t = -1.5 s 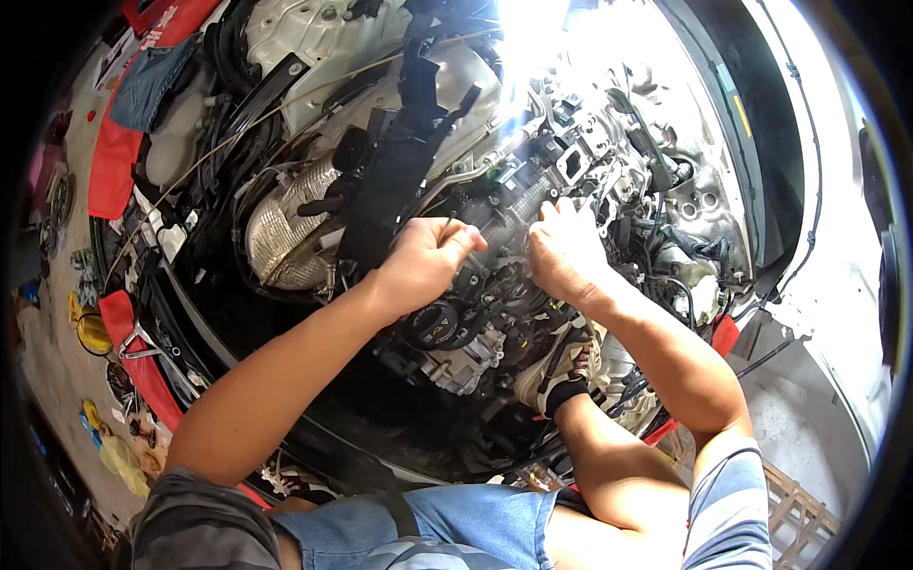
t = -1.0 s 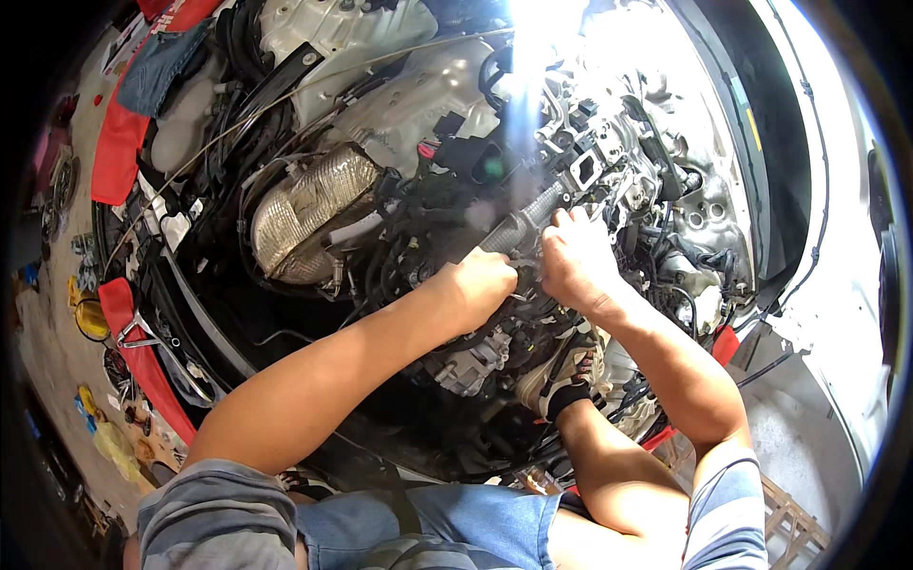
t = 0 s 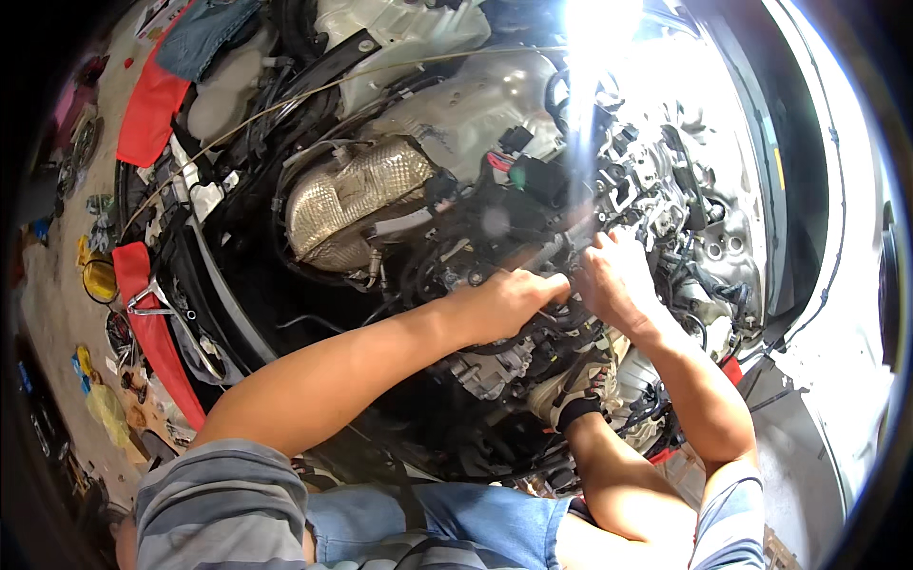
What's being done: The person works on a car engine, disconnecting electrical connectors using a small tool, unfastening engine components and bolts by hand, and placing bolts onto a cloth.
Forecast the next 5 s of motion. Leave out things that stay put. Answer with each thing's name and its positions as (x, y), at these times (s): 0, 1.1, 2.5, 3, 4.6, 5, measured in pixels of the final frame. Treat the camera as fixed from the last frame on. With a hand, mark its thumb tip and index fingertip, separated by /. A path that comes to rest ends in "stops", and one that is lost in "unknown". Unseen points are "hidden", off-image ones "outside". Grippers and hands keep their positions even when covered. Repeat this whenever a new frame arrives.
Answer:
left hand: (528, 306)/(558, 293) (549, 302)/(570, 298) (519, 308)/(541, 294) (534, 301)/(555, 281) (540, 276)/(546, 269) (505, 380)/(502, 333)
right hand: (590, 280)/(595, 267) (598, 273)/(599, 264) (579, 288)/(589, 269) (595, 274)/(601, 263) (615, 310)/(608, 286) (552, 346)/(538, 322)

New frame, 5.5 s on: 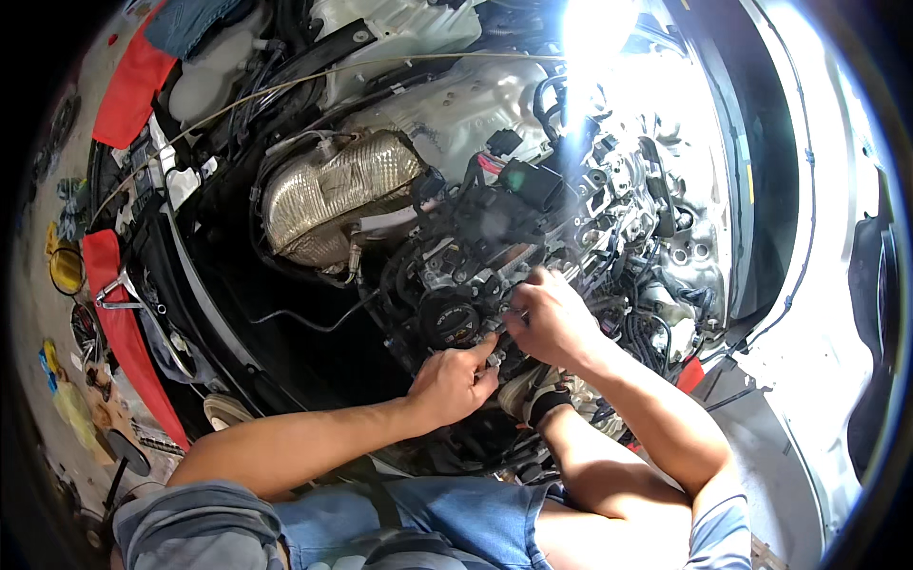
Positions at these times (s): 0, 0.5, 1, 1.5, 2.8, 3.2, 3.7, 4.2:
left hand: (495, 371)/(495, 336) (495, 375)/(497, 335) (491, 377)/(492, 334) (491, 380)/(493, 336) (491, 373)/(481, 357) (493, 373)/(485, 358) (494, 371)/(481, 369) (496, 372)/(488, 351)
right hand: (518, 314)/(526, 307) (517, 319)/(526, 309) (511, 323)/(520, 308) (506, 321)/(509, 312) (498, 313)/(499, 304) (494, 308)/(493, 302) (487, 314)/(487, 307) (490, 319)/(491, 304)

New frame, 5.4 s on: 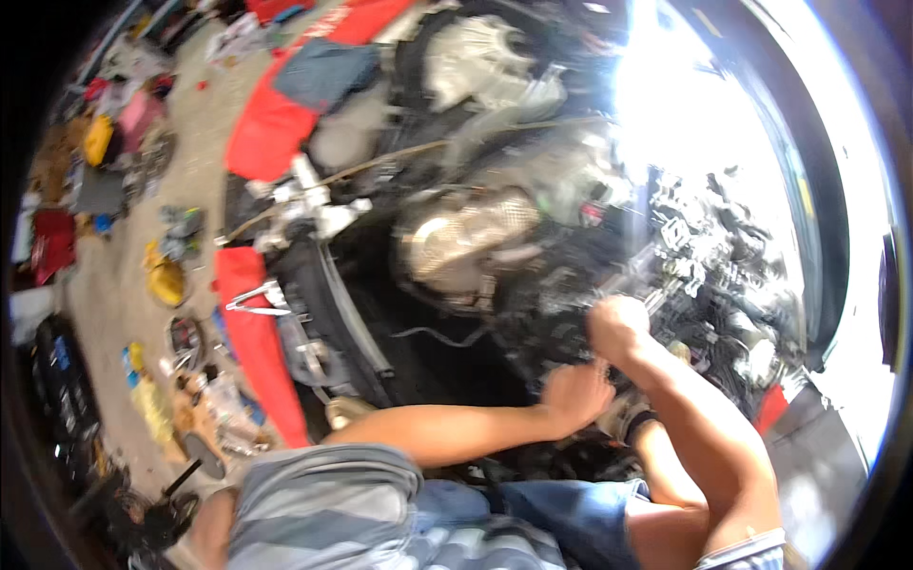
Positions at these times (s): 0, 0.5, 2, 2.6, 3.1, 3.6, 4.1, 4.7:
small blue-handled screwdriver: hidden hidden (259, 135) (289, 74) (265, 133) (291, 127) (291, 127) hidden
left hand: (603, 386)/(590, 378) (591, 383)/(585, 341) (275, 108)/(280, 110) (285, 56)/(306, 54) (266, 93)/(274, 106) (286, 126)/(282, 122) (424, 209)/(430, 177) (588, 344)/(596, 332)
right hand: (599, 341)/(603, 333) (593, 335)/(599, 323) (624, 341)/(624, 315) (615, 340)/(623, 321) (614, 339)/(623, 319) (618, 342)/(625, 318) (620, 341)/(625, 310) (616, 361)/(608, 336)

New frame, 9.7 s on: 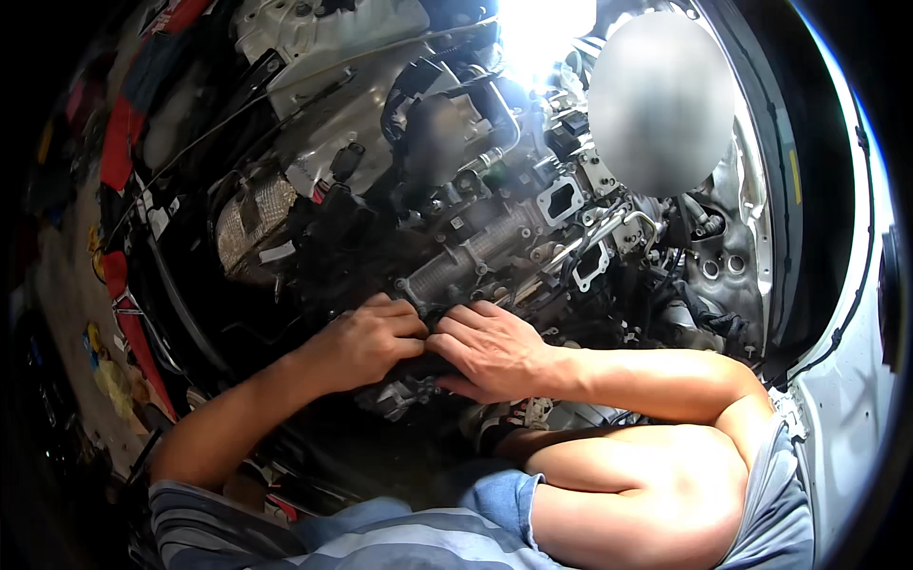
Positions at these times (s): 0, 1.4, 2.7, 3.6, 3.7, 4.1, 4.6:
left hand: (408, 351)/(416, 348) (397, 351)/(407, 346) (408, 354)/(420, 348) (419, 396)/(418, 366) stops
right hand: (446, 383)/(435, 344) (446, 386)/(434, 348) (475, 370)/(451, 345) (440, 338)/(445, 334) stops

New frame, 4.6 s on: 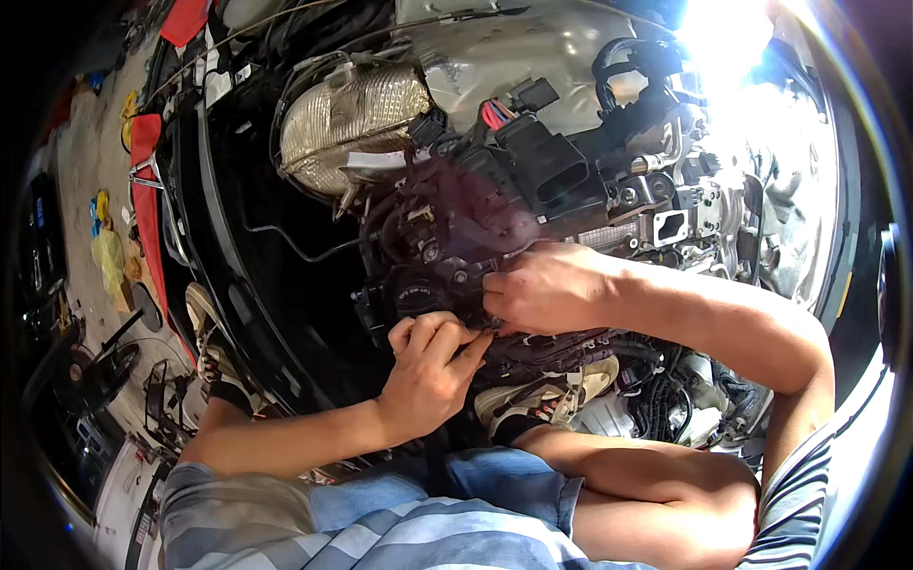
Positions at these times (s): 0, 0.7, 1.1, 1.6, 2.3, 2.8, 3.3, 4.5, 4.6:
left hand: (472, 368)/(486, 335) (472, 367)/(489, 337) (471, 367)/(488, 337) (471, 368)/(487, 337) (492, 354)/(501, 331) (496, 360)/(504, 334) (481, 366)/(494, 334) stops
right hand: (515, 320)/(512, 310) (516, 319)/(518, 313) (511, 328)/(513, 320) (511, 322)/(520, 314) (524, 318)/(531, 305) (532, 315)/(536, 303) (515, 317)/(523, 305) (524, 323)/(528, 314) (522, 324)/(525, 315)

